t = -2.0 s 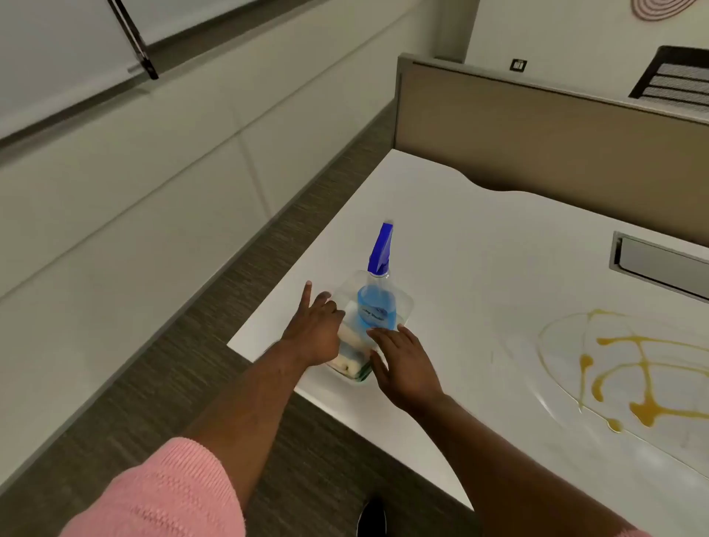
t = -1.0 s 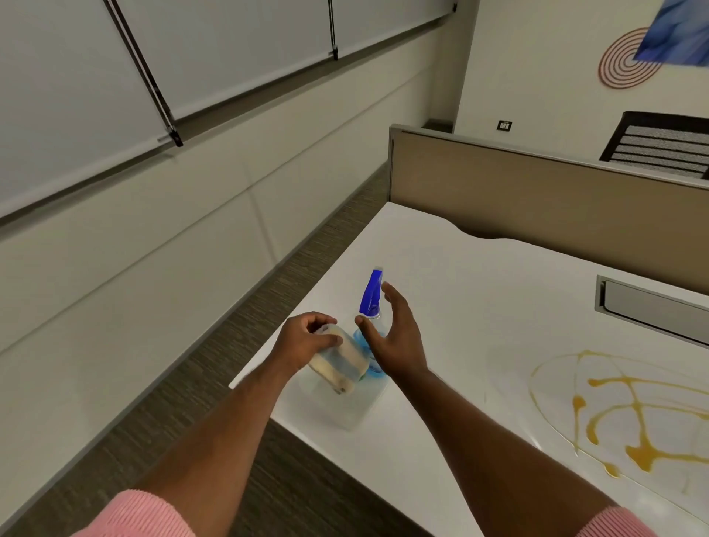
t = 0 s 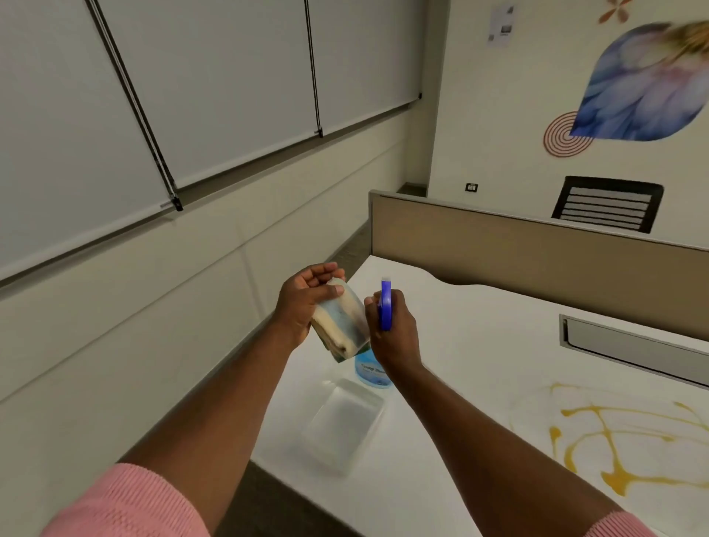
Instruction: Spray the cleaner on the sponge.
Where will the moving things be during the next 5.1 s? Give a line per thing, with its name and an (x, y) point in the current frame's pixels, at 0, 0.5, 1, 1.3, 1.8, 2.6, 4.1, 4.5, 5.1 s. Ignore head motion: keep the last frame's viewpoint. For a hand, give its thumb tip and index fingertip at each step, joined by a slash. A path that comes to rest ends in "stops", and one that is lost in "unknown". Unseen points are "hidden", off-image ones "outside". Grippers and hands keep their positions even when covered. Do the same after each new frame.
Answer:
folded striped sponge cloth: (341, 320) (475, 256) outside outside outside outside (583, 359) (444, 372) (431, 347)
blue cleaner spray bottle: (378, 343) (531, 312) outside outside outside outside outside (533, 487) (459, 462)
left hand: (340, 290)/(335, 269) (486, 213)/(486, 192) outside outside outside outside (579, 319)/(566, 285) (437, 337)/(431, 312) (431, 317)/(428, 296)
right hand: (367, 299)/(372, 304) (539, 238)/(536, 245) outside outside outside outside (691, 410)/(692, 420) (513, 423)/(527, 436) (439, 442)/(456, 396)

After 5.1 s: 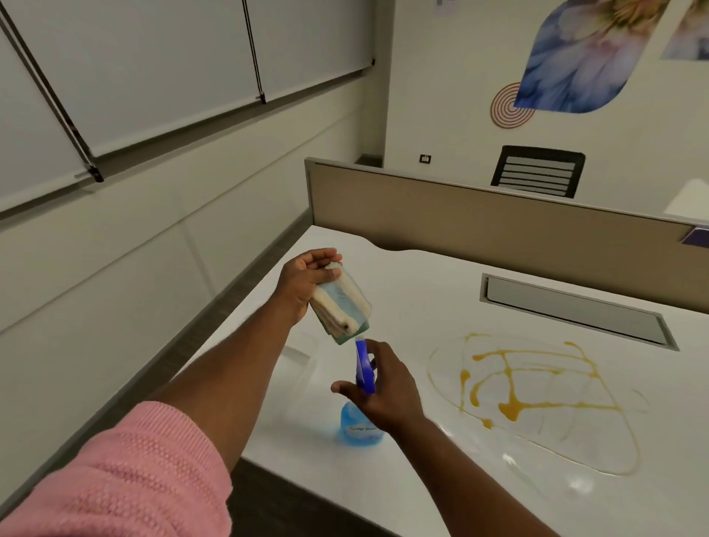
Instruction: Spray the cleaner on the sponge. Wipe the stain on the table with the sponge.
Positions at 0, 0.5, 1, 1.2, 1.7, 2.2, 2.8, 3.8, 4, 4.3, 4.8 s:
folded striped sponge cloth: (340, 303) (409, 290) (537, 306) (577, 325) (645, 356) (626, 396) (529, 403) (447, 381) (456, 397) (465, 412) (432, 361)
left hand: (340, 275)/(338, 256) (411, 259)/(411, 241) (530, 280)/(528, 260) (563, 320)/(559, 293) (622, 354)/(604, 325) (560, 362)/(539, 344) (469, 388)/(442, 360) (440, 420)/(424, 396) (439, 421)/(426, 394) (439, 422)/(424, 393) (442, 418)/(419, 392)
right hand: (334, 385)/(361, 346) (423, 358)/(439, 333) (549, 320)/(555, 307) (599, 329)/(611, 315) (660, 378)/(641, 354) (633, 409)/(625, 392) (528, 426)/(534, 399) (456, 398)/(445, 378) (465, 414)/(455, 397) (474, 427)/(461, 404) (443, 374)/(430, 350)

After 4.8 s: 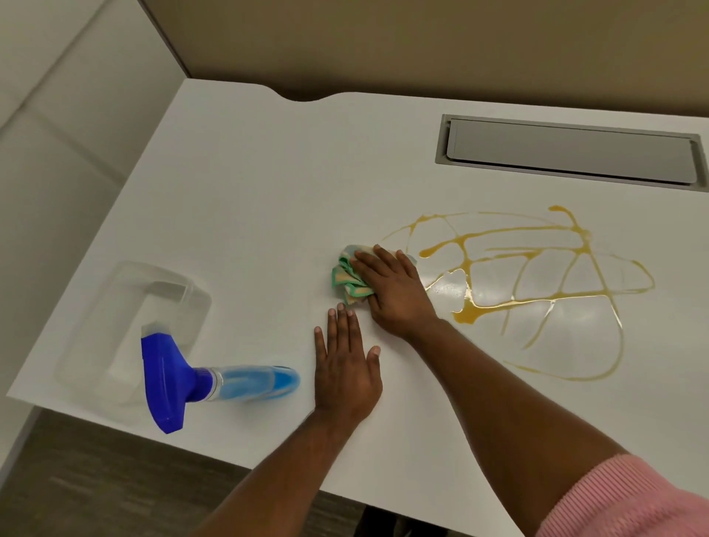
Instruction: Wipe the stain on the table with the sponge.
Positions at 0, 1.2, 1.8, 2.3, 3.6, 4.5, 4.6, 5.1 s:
folded striped sponge cloth: (359, 273) (423, 289) (564, 304) (487, 339) (633, 274) (584, 207) (537, 200) (446, 251)
left hand: (373, 347)/(346, 315) (381, 281)/(362, 250) (435, 294)/(423, 259) (439, 298)/(426, 265) (489, 317)/(476, 276) (485, 316)/(473, 273) (485, 313)/(475, 270) (450, 270)/(419, 251)
right hand: (374, 290)/(357, 258) (430, 313)/(419, 283) (556, 332)/(573, 297) (482, 374)/(493, 335) (604, 296)/(639, 269) (569, 229)/(596, 205) (518, 224)/(537, 196) (462, 271)/(449, 249)

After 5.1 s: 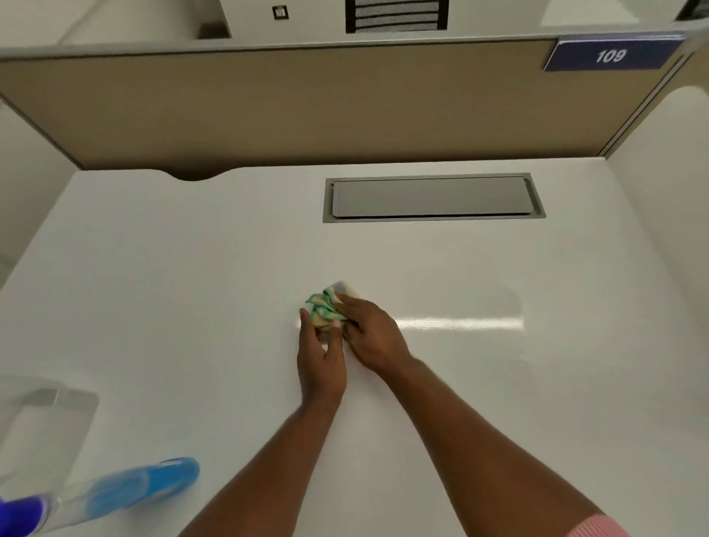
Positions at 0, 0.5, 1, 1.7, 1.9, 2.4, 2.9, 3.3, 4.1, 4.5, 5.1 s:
folded striped sponge cloth: (329, 307) (346, 333) (405, 311) (299, 329) (367, 304) (342, 344) (493, 380) (340, 435) (399, 386) (297, 395) (230, 350)
left hand: (333, 324)/(307, 310) (334, 334)/(331, 317) (301, 342)/(281, 319) (293, 391)/(273, 358) (292, 391)/(272, 358) (292, 391)/(272, 358) (293, 392)/(271, 359) (293, 391)/(270, 360) (298, 400)/(271, 366) (271, 452)/(236, 420) (271, 451)/(235, 422)
right hand: (344, 323)/(333, 303) (377, 326)/(374, 319) (398, 334)/(421, 304) (299, 362)/(296, 331) (370, 327)/(377, 302) (336, 377)/(343, 344) (476, 414)/(491, 385) (336, 480)/(345, 439) (377, 421)/(398, 384) (302, 435)/(291, 410) (239, 381)/(223, 371)

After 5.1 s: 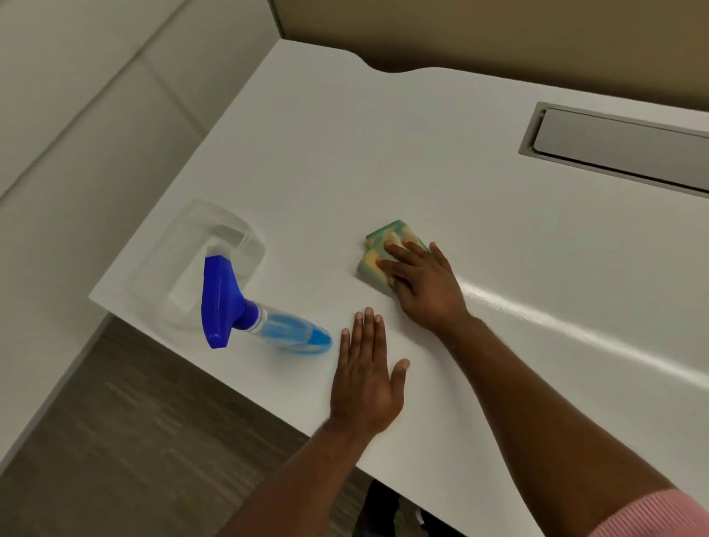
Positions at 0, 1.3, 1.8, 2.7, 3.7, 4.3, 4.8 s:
folded striped sponge cloth: (390, 252) (579, 234) (493, 213) outside (614, 244) (510, 377) (553, 435)
left hand: (401, 359)/(375, 319) (429, 307)/(405, 269) (448, 294)/(429, 255) (450, 294)/(426, 254) (448, 293)/(426, 254) (446, 294)/(424, 258) (528, 379)/(525, 367)
right hand: (390, 285)/(376, 270) (560, 255)/(570, 238) (466, 235)/(474, 216) outside (594, 269)/(606, 247) (469, 408)/(501, 376) (605, 460)/(575, 431)

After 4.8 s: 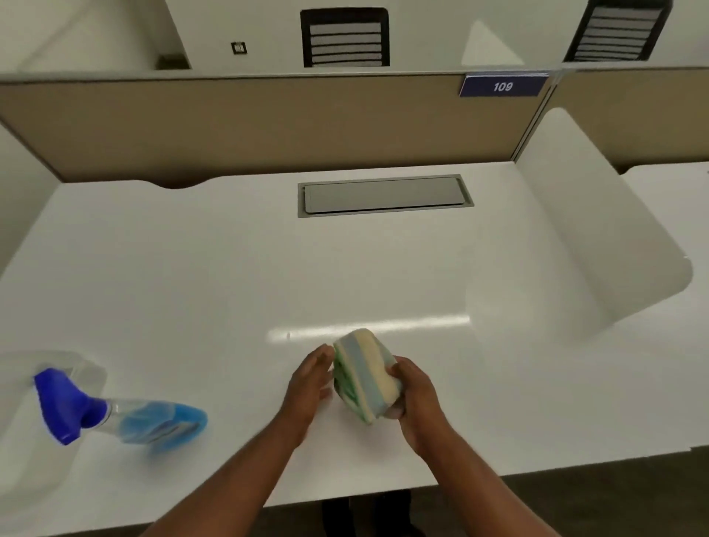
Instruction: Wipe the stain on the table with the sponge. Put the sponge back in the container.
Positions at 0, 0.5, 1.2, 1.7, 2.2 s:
folded striped sponge cloth: (366, 375) (355, 343) (226, 310) outside outside
left hand: (337, 350)/(341, 345) (355, 328)/(344, 314) (183, 304)/(190, 302) outside outside
right hand: (388, 369)/(374, 365) (370, 334)/(366, 331) (257, 304)/(261, 282) outside outside

